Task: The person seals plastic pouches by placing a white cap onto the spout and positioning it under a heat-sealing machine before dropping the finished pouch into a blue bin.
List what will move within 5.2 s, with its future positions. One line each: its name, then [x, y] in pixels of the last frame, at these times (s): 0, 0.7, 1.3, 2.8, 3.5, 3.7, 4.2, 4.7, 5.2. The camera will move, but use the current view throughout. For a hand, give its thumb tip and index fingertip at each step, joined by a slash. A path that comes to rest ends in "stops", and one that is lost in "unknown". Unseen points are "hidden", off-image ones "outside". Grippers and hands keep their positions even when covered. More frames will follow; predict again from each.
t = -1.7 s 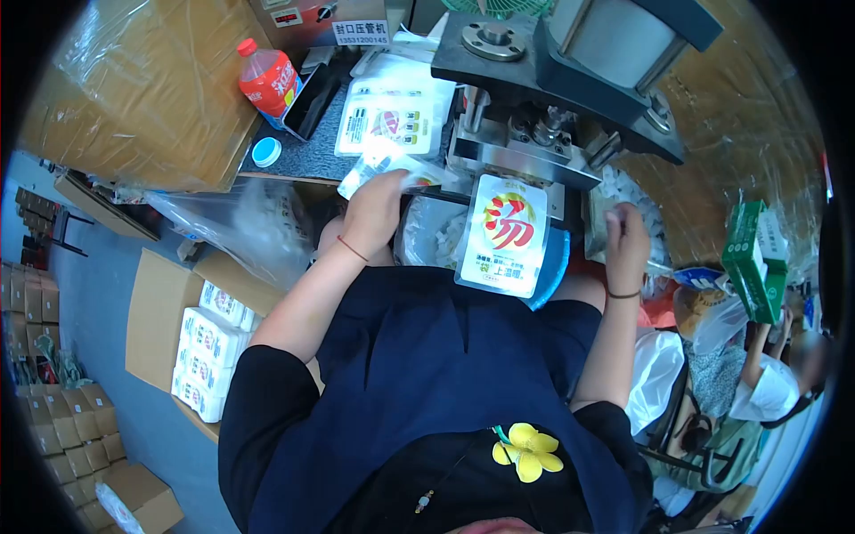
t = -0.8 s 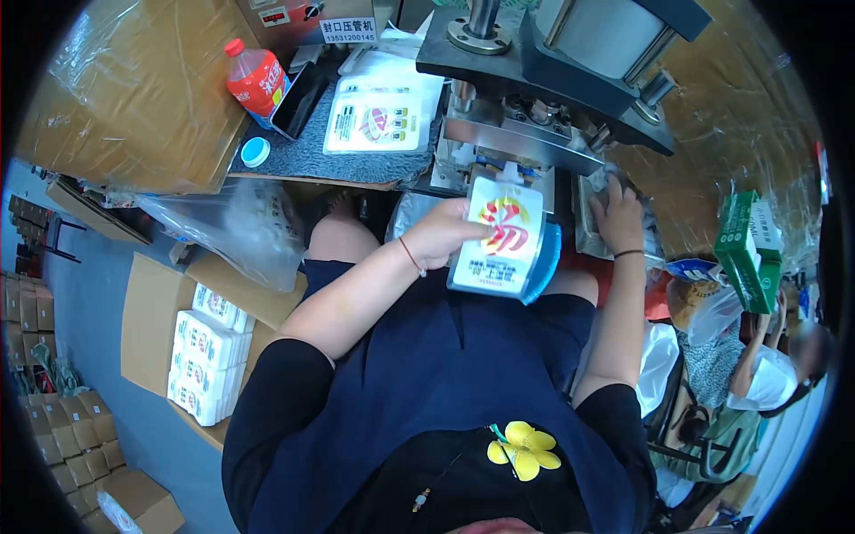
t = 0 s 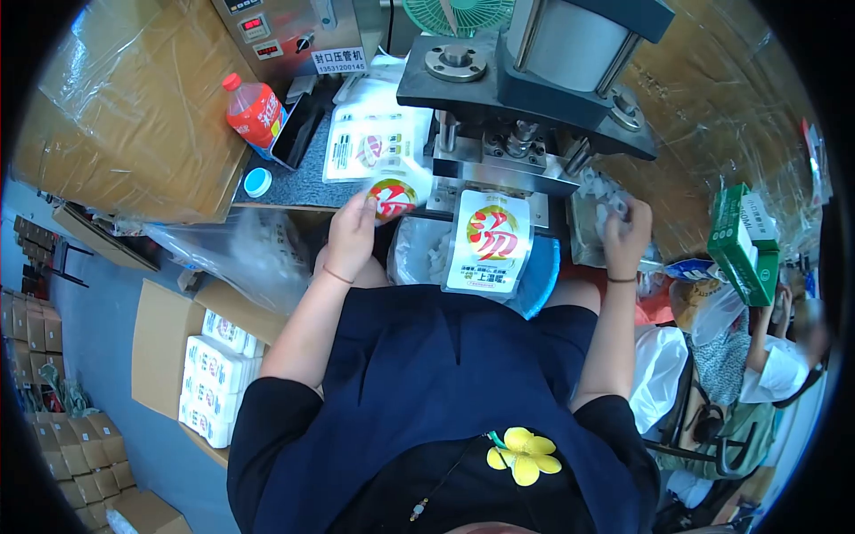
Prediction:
printed white pouch: [397, 190] [500, 284] [489, 246] hidden hidden hidden hidden hidden hidden
printed white pouch: [370, 147] [370, 147] [370, 147] [512, 294] [489, 252] [487, 247] [488, 248] hidden hidden
printed white pouch: hidden hidden hidden [379, 170] [379, 170] [379, 170] [421, 214] [500, 287] [489, 246]
white plastic spout cap: [623, 214] [536, 232] hidden hidden hidden hidden hidden hidden hidden
white plastic spout cap: hidden hidden [594, 208] [546, 248] [496, 190] hidden hidden hidden hidden
white plastic spout cap: hidden hidden hidden hidden hidden [611, 203] [541, 234] [530, 233] [496, 187]
left hand: [384, 203]/[385, 191] [493, 273]/[499, 280] [482, 240]/[491, 231] [504, 288]/[511, 297] [484, 242]/[490, 237] [464, 210]/[460, 200] [411, 224]/[415, 217] [499, 278]/[505, 283] [489, 238]/[498, 230]
right hand: [615, 211]/[621, 199] [532, 239]/[527, 235] [589, 217]/[598, 202] [544, 249]/[545, 245] [609, 208]/[612, 196] [614, 211]/[617, 194] [546, 238]/[549, 228] [530, 226]/[524, 222] [599, 222]/[607, 207]

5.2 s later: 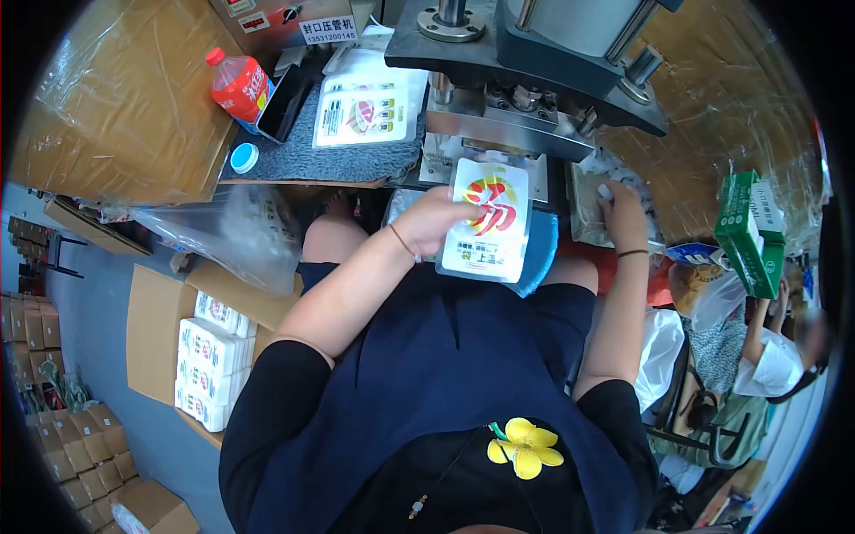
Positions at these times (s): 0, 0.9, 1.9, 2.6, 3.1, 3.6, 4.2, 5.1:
printed white pouch: [362, 116] [467, 198] [485, 221] [481, 219] hidden hidden hidden hidden
printed white pouch: hidden [362, 116] [362, 116] [423, 185] [502, 260] [510, 263] [518, 268] [489, 222]
white plastic spout cap: [605, 192] [529, 208] hidden hidden hidden hidden hidden hidden
white plastic spout cap: hidden hidden hidden [571, 191] [533, 208] [538, 206] [549, 223] [515, 184]
left hand: [486, 212]/[495, 203] [432, 205]/[434, 205] [478, 205]/[485, 198] [398, 194]/[404, 190] [496, 257]/[504, 264] [503, 265]/[508, 272] [508, 268]/[516, 277] [384, 135]/[371, 106]
right hand: [601, 199]/[609, 184] [533, 212]/[532, 209] [585, 189]/[589, 163] [572, 197]/[576, 192] [536, 204]/[539, 209] [539, 200]/[543, 203] [549, 214]/[553, 219] [596, 183]/[602, 177]

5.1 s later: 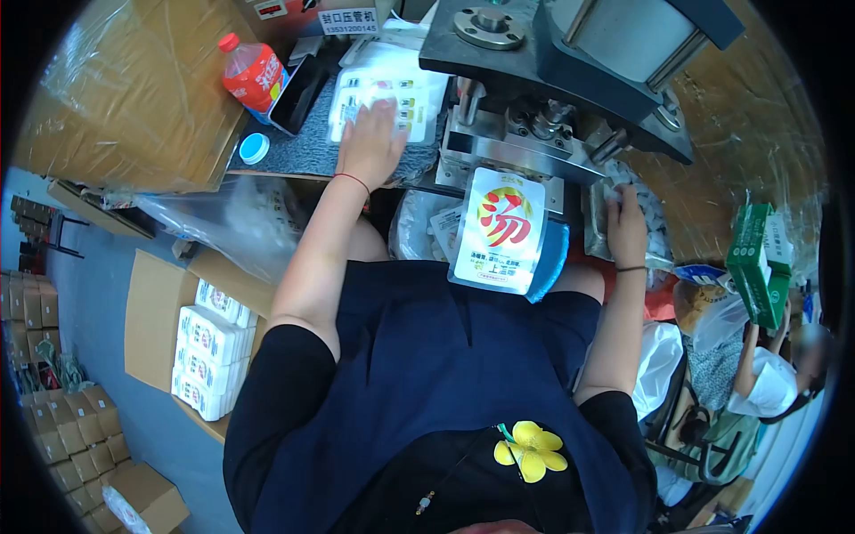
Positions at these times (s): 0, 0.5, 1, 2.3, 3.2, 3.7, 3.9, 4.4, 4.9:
printed white pouch: [379, 115] [471, 207] [523, 273] [501, 228] hidden hidden hidden hidden hidden
printed white pouch: hidden [385, 114] [385, 114] [380, 169] [505, 245] [500, 230] [500, 230] hidden hidden
printed white pouch: hidden hidden hidden [381, 96] [381, 96] [374, 95] [386, 128] [501, 237] [512, 254]
white plastic spout cap: [536, 198] [517, 174] hidden hidden hidden hidden hidden hidden hidden
white plastic spout cap: [612, 195] [549, 194] [561, 222] hidden hidden hidden hidden hidden hidden
white plastic spout cap: hidden hidden hidden [631, 202] [522, 180] hidden hidden hidden hidden
white plastic spout cap: hidden hidden hidden hidden hidden hidden [626, 201] [537, 190] [526, 182]
left hand: [402, 134]/[390, 103] [451, 217]/[449, 210] [514, 269]/[512, 274] [391, 182]/[393, 165] [501, 245]/[511, 235] [406, 101]/[392, 73] [420, 168]/[414, 130] [485, 237]/[479, 235] [503, 250]/[514, 240]
right hand: [612, 198]/[619, 193] [548, 211]/[544, 203] [570, 210]/[568, 206] [632, 202]/[632, 194] [610, 197]/[616, 175] [607, 196]/[617, 186] [624, 202]/[631, 192] [533, 200]/[535, 196] [607, 204]/[610, 190]

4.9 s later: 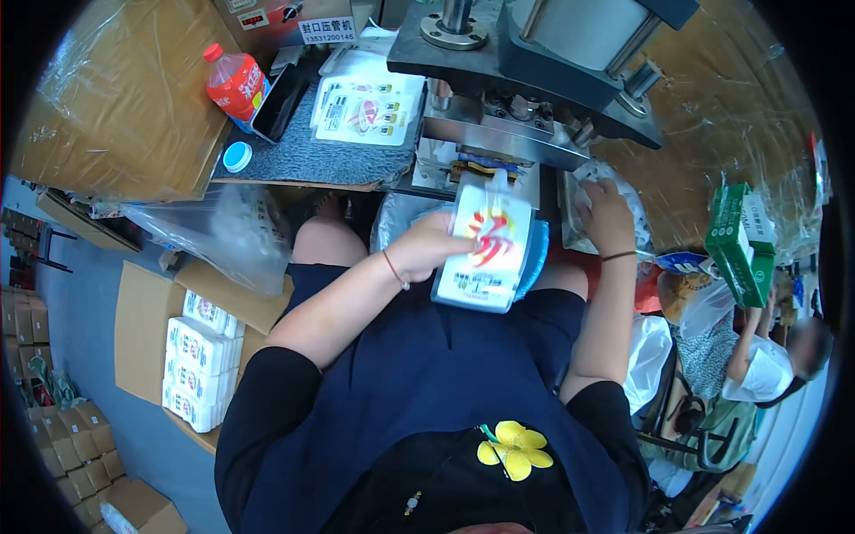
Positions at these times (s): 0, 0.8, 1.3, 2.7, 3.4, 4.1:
printed white pouch: [485, 244] [447, 215] [447, 215] hidden hidden hidden
printed white pouch: [363, 113] [363, 113] [338, 135] [475, 228] [503, 225] hidden
printed white pouch: hidden hidden hidden [337, 125] [441, 211] [488, 245]
white plastic spout cap: hidden hidden hidden [561, 219] [513, 208] [504, 183]
left hand: [479, 246]/[491, 236] [396, 80]/[387, 59] [371, 145]/[354, 103] [473, 210]/[477, 198] [425, 221]/[420, 219] [483, 245]/[493, 233]
right hand: [583, 197]/[585, 184] [584, 196]/[587, 188] [600, 195]/[610, 188] [553, 216]/[556, 209] [512, 215]/[519, 206] [565, 221]/[578, 218]

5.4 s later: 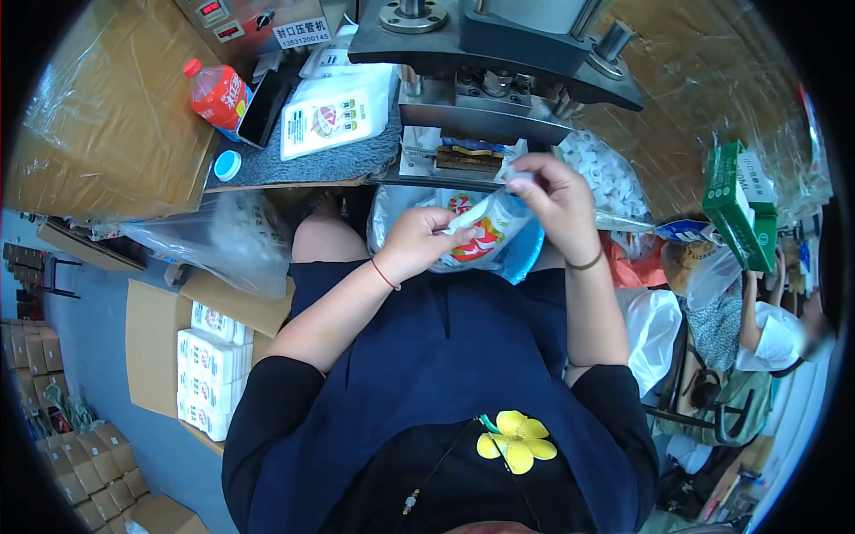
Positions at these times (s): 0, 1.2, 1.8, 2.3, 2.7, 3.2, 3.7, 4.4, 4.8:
printed white pouch: [484, 230] [468, 211] hidden hidden hidden hidden hidden hidden hidden
printed white pouch: [327, 123] [350, 168] [481, 242] [469, 209] [460, 207] hidden hidden hidden hidden
printed white pouch: hidden hidden [339, 141] [339, 141] [351, 138] [452, 226] [504, 270] [497, 257] [486, 254]
white plastic spout cap: hidden [595, 183] [510, 182] hidden hidden hidden hidden hidden hidden
left hand: [473, 234]/[466, 235] [363, 186]/[363, 158] [469, 227]/[476, 238] [461, 206]/[469, 197] [374, 169]/[367, 128] [433, 233]/[427, 234] [480, 257]/[487, 255] [483, 268]/[493, 262] [479, 251]/[484, 253]
right hand: [511, 184]/[513, 175] [589, 188]/[597, 178] [514, 178]/[513, 180] [573, 186]/[576, 171] [591, 188]/[592, 180] [515, 187]/[517, 181] [513, 215]/[515, 209] [516, 197]/[511, 192] [535, 189]/[529, 184]

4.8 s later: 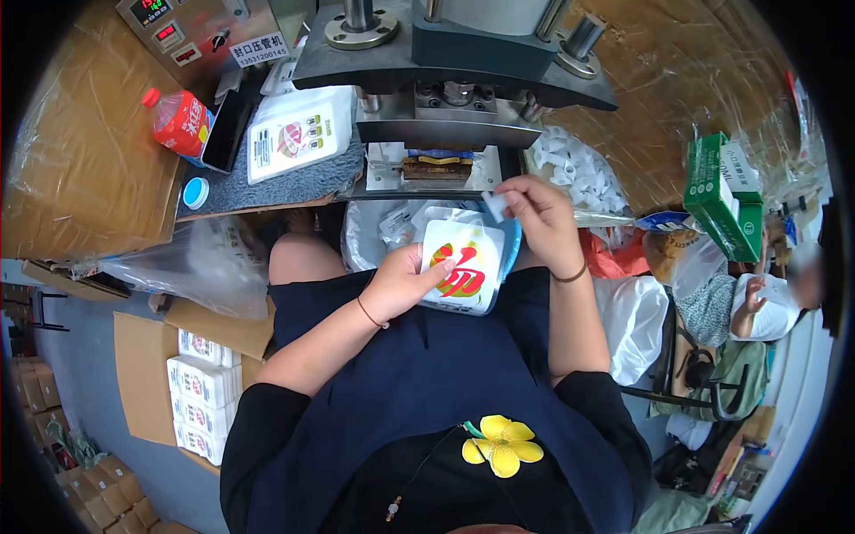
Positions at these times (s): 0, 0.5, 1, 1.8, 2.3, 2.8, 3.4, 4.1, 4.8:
printed white pouch: [461, 267] [457, 250] [472, 266] [437, 219] [437, 220] hidden hidden hidden hidden
printed white pouch: [293, 139] [293, 139] [293, 139] [293, 139] [301, 164] [261, 144] [410, 205] [446, 240] [438, 219]
printed white pouch: hidden hidden hidden hidden hidden hidden [277, 176] [277, 176] [304, 205]
white plastic spout cap: hidden hidden hidden hidden [568, 172] [499, 184] [474, 215] [450, 172] hidden
left hand: [453, 265]/[459, 265] [446, 259]/[444, 262] [460, 266]/[463, 269] [432, 214]/[439, 203] [334, 198]/[329, 160] [252, 167]/[257, 158] [390, 227]/[386, 230] [440, 247]/[449, 230] [320, 204]/[321, 190]
right hand: [506, 197]/[499, 192] [498, 194]/[494, 187] [501, 200]/[497, 195] [548, 178]/[548, 164] [564, 179]/[570, 162] [489, 186]/[492, 182] [479, 208]/[477, 206] [554, 186]/[556, 172] [548, 183]/[547, 174]

